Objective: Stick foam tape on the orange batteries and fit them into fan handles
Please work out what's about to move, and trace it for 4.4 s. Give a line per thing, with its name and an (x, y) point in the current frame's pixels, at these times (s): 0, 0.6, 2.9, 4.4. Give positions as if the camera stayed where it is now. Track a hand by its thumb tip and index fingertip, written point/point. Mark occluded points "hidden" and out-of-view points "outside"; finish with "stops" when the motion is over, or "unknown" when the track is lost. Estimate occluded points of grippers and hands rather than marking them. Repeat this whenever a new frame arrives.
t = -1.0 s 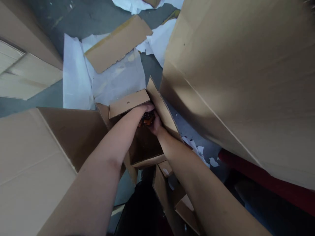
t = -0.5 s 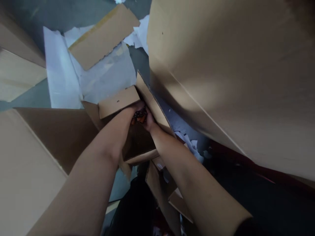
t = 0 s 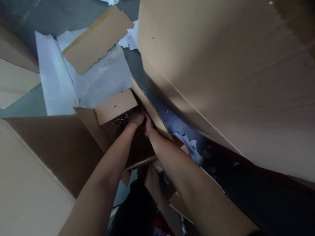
bunch of orange batteries: (142, 121) (160, 152) (175, 194) (196, 202)
left hand: (142, 111)/(144, 113) (159, 170)/(161, 154) (190, 235)/(192, 235) (195, 192)/(197, 188)
right hand: (144, 112)/(137, 117) (161, 167)/(159, 158) unknown

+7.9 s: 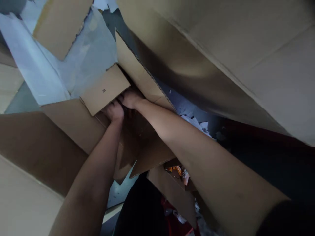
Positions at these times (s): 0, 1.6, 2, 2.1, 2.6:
bunch of orange batteries: hidden (127, 104) (125, 106) (122, 106) (124, 111)

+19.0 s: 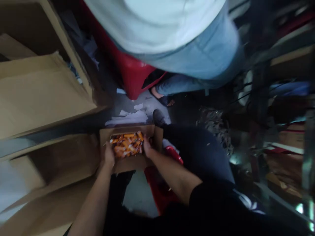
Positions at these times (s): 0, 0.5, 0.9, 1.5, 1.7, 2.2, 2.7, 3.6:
small cardboard battery box: hidden hidden (209, 224) outside outside outside stops

